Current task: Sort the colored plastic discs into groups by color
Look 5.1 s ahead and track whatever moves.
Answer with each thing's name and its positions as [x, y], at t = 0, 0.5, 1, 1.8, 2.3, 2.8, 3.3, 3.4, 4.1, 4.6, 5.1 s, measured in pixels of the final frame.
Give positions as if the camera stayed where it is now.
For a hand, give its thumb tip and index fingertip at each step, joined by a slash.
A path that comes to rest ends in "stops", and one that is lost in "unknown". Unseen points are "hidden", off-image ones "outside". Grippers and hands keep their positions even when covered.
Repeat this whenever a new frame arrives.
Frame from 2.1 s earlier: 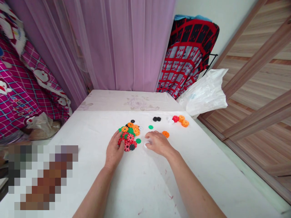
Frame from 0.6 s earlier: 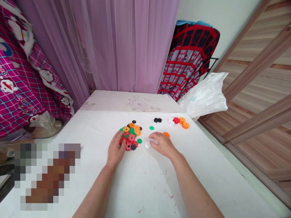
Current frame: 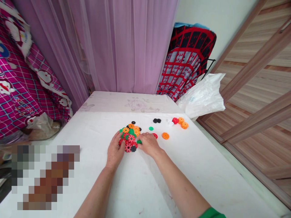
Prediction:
green plastic disc: [139, 142] [152, 128] [149, 128] hidden hidden hidden hidden hidden hidden hidden hidden
green plastic disc: hidden hidden hidden [140, 134] [153, 128] [151, 128] [151, 128] [151, 128] hidden hidden hidden
green plastic disc: hidden hidden hidden hidden [133, 136] [133, 136] [133, 137] [133, 138] [150, 127] stops
left hand: [122, 141]/[123, 133] [121, 140]/[121, 133] [117, 139]/[116, 132] [119, 139]/[118, 132] [120, 139]/[118, 132] [120, 140]/[118, 132] [126, 146]/[131, 142] [125, 146]/[131, 143] [116, 141]/[121, 137] [111, 139]/[115, 134] [110, 139]/[113, 134]
right hand: [140, 144]/[138, 141] [155, 129]/[153, 125] [147, 128]/[145, 128] [142, 137]/[139, 134] [154, 130]/[153, 127] [154, 129]/[152, 126] [136, 139]/[131, 136] [135, 140]/[130, 136] [151, 130]/[150, 128] [153, 130]/[153, 128] [139, 134]/[136, 134]

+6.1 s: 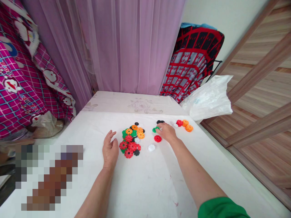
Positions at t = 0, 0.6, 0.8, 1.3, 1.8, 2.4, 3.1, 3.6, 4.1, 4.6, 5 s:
white plastic disc: [137, 140] [137, 140] [137, 140] [137, 140] [153, 142] [152, 147] stops
green plastic disc: hidden hidden hidden hidden [136, 140] [136, 140] [136, 140] [136, 140] [136, 140] [138, 146] [138, 148]
right hand: [158, 129]/[157, 127] [155, 130]/[153, 129] [146, 136]/[143, 137] [137, 143]/[136, 140] [155, 146]/[153, 141] [157, 148]/[154, 144] [160, 149]/[155, 149] [154, 151]/[147, 148] [148, 143]/[144, 141] [143, 145]/[139, 149] [140, 143]/[137, 141]

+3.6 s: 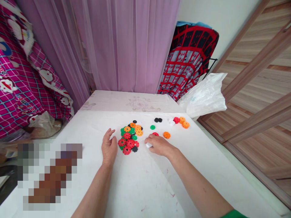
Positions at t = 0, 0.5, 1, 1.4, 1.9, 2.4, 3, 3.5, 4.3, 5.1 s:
green plastic disc: [135, 138] [135, 138] [136, 143] stops
white plastic disc: hidden hidden hidden [136, 138] [137, 135] [138, 138] [151, 139] [149, 143] hidden hidden
right hand: [152, 147]/[145, 145] [146, 140]/[142, 138] [142, 142]/[138, 146] [139, 140]/[135, 139] [141, 136]/[139, 138] [140, 140]/[138, 137] [154, 137]/[153, 139] [154, 141]/[155, 143] [151, 148]/[148, 144] unknown

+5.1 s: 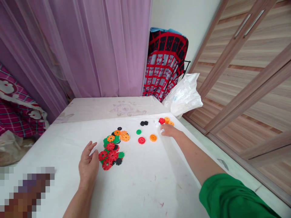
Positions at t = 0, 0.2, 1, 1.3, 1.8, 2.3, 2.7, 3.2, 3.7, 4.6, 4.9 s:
red plastic disc: hidden hidden hidden hidden hidden hidden hidden [124, 152] [125, 152] [142, 141] [142, 141]
left hand: [97, 149]/[97, 143] [97, 149]/[96, 143] [97, 149]/[97, 143] [97, 149]/[97, 143] [98, 149]/[99, 144] [116, 159]/[105, 148] [121, 157]/[116, 145] [120, 164]/[114, 150] [118, 162]/[119, 151] [104, 154]/[103, 145] [104, 153]/[102, 143]

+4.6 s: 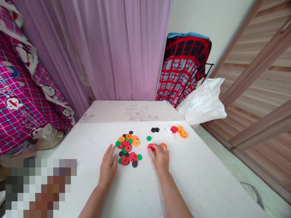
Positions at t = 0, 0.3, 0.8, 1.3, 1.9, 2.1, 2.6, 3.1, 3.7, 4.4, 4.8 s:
red plastic disc: [133, 156] [133, 156] [133, 156] [133, 156] [153, 147] [152, 147] [152, 147] [151, 147] [151, 147] hidden hidden
red plastic disc: hidden hidden hidden hidden [134, 158] [134, 158] [134, 158] [134, 159] [136, 158] [147, 148] [152, 146]
black plastic disc: [135, 163] [135, 163] [135, 163] [135, 163] [135, 163] [135, 163] [135, 163] [135, 163] [139, 162] [142, 161] [142, 161]
right hand: [151, 148]/[151, 147] [151, 148]/[152, 147] [151, 149]/[151, 147] [133, 157]/[134, 156] [153, 149]/[153, 147] [154, 148]/[154, 148] [153, 148]/[153, 147] [133, 160]/[134, 159] [134, 160]/[134, 156] [145, 150]/[147, 143] [152, 147]/[153, 141]

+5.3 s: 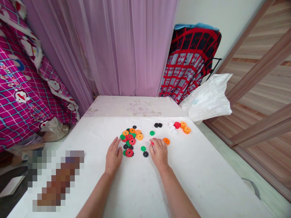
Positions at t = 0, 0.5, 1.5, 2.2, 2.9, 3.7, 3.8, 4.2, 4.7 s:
red plastic disc: [130, 153] [130, 153] [155, 141] [154, 142] [154, 142] [154, 142] hidden hidden hidden
red plastic disc: [132, 141] [132, 141] [132, 141] [133, 142] [135, 144] [157, 140] [156, 140] stops
right hand: [151, 144]/[149, 142] [129, 155]/[130, 150] [156, 142]/[156, 141] [132, 144]/[134, 141] [133, 146]/[133, 142] [156, 141]/[155, 140] [155, 141]/[155, 140] [152, 139]/[150, 138] [128, 138]/[129, 135]

